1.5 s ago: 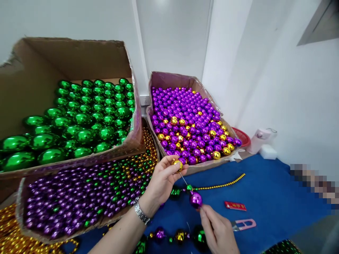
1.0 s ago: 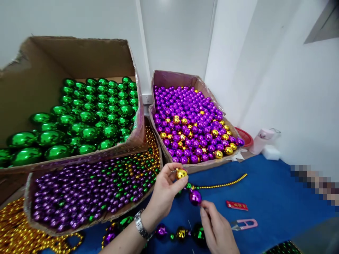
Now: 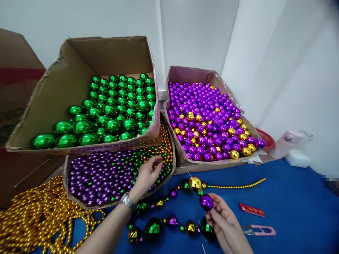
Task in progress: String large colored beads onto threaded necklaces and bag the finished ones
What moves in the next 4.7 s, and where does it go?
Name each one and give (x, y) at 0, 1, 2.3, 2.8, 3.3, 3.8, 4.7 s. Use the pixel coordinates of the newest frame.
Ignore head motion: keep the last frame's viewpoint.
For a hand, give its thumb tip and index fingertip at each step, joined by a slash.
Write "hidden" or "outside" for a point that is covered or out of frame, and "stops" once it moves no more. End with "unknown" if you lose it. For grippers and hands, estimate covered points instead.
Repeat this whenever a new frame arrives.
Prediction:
large-bead necklace: (173, 223) (172, 223) (172, 221) (173, 219) (194, 224) (196, 224) (174, 223)
long beading needle: (190, 175) (189, 176) (173, 184) (177, 180) hidden hidden hidden
large gold bead: (195, 185) (194, 186) (181, 193) (184, 185) (212, 192) hidden hidden
small purple bead: hidden hidden (167, 178) (175, 177) hidden hidden hidden
left hand: (162, 164)/(164, 160) (138, 167)/(141, 165) (165, 176)/(169, 175) (174, 176)/(174, 172) (209, 184)/(208, 183) (232, 178)/(234, 178) (219, 253)/(212, 218)
right hand: (212, 205)/(208, 196) (212, 208)/(209, 197) (206, 209)/(202, 200) (209, 201)/(206, 193) (223, 202)/(219, 196) (226, 195)/(219, 186) unknown

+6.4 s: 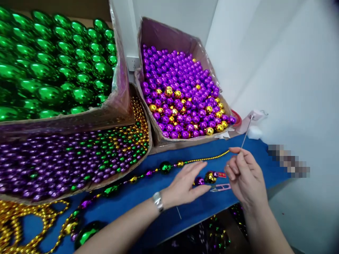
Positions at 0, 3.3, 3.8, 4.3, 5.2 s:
large-bead necklace: (199, 183) hidden hidden (140, 204) (161, 196)
long beading needle: (246, 133) hidden hidden (171, 171) (170, 179)
large gold bead: (210, 178) (192, 178) stops
small purple bead: (216, 174) hidden hidden (198, 175) (198, 175)
large green bead: hidden hidden hidden (132, 152) (154, 169)
left hand: (208, 191)/(208, 167) (75, 132)/(77, 119) (90, 107)/(83, 94) (137, 160)/(134, 135) (161, 175)/(155, 157)

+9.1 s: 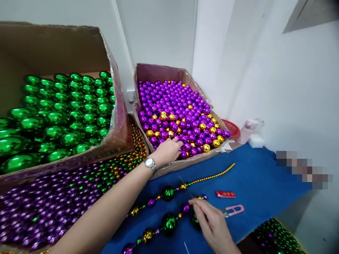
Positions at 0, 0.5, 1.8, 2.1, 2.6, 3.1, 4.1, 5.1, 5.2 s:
large-bead necklace: (149, 235) (150, 234) (147, 237) (167, 226) (145, 240) (144, 241) (144, 240) (145, 239) (146, 237)
long beading needle: (186, 188) (189, 186) (180, 197) (182, 202) (173, 195) (175, 192) stops
large purple bead: hidden (175, 146) (162, 176) (167, 187) (184, 207) stops
left hand: (179, 152)/(181, 149) (179, 147)/(180, 143) (158, 170)/(165, 169) (167, 183)/(169, 177) (160, 191)/(163, 184) (136, 174)/(140, 174) (139, 167)/(141, 166) (147, 172)/(150, 168) (148, 172)/(151, 168)
right hand: (196, 208)/(188, 203) (198, 210)/(190, 206) (193, 217)/(185, 212) (193, 217)/(184, 211) (191, 220)/(185, 218) (193, 219)/(187, 220) stops

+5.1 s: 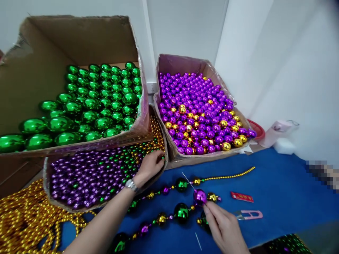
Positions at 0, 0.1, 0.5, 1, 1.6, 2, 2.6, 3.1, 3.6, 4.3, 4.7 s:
large-bead necklace: (162, 219) (163, 218) (163, 218) (164, 218) (187, 213) (172, 215) (170, 212) (172, 209) (207, 207) (216, 198) (218, 196)
long beading needle: (190, 183) (190, 182) (186, 184) (189, 189) (217, 198) (228, 193) (242, 186) (252, 181) (299, 170) (297, 186) (297, 186)
large green bead: (205, 222) (205, 222) hidden hidden hidden (231, 211) (224, 207) (220, 216) stops
large purple bead: (200, 198) (200, 198) (197, 199) (199, 202) (208, 204) (244, 195) (229, 191) hidden hidden (210, 194) (210, 194)
small green bead: hidden (165, 160) (173, 174) (178, 175) (198, 190) (236, 187) hidden hidden hidden hidden hidden
red needle packet: (242, 198) (242, 198) (242, 198) (242, 198) (242, 198) (242, 198) (242, 198) (242, 198) (242, 198) (237, 190) (266, 191)
left hand: (164, 160)/(167, 157) (166, 161)/(168, 157) (173, 172)/(174, 169) (178, 175)/(175, 172) (202, 192)/(199, 185) (234, 186)/(237, 182) (230, 182)/(232, 183) (239, 190)/(239, 197) (234, 187)/(233, 192) (228, 171)/(227, 175) (224, 167)/(222, 172)
right hand: (208, 210)/(202, 212) (208, 210)/(202, 212) (205, 210)/(198, 210) (207, 213)/(200, 212) (215, 213)/(208, 207) (251, 203)/(243, 195) (233, 197)/(227, 200) (241, 188)/(236, 185) (296, 168)/(291, 168) (240, 190)/(239, 187) (262, 176)/(264, 172)

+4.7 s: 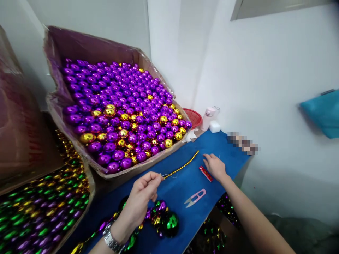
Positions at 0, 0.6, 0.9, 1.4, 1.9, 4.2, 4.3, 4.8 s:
large-bead necklace: (156, 219) (152, 219) (148, 227) (143, 236) (141, 238) hidden hidden outside
large green bead: (169, 224) (169, 224) (169, 224) (169, 224) (169, 224) outside hidden hidden
left hand: (162, 176)/(162, 182) (144, 178)/(145, 183) (153, 179)/(152, 184) (160, 189)/(158, 196) (164, 199)/(163, 204) (163, 196)/(161, 204) (169, 205)/(168, 214) (173, 210)/(177, 213)
right hand: (204, 161)/(205, 157) (192, 152)/(190, 150) (177, 185)/(161, 177) (161, 191)/(159, 189) (158, 186)/(152, 185) unknown

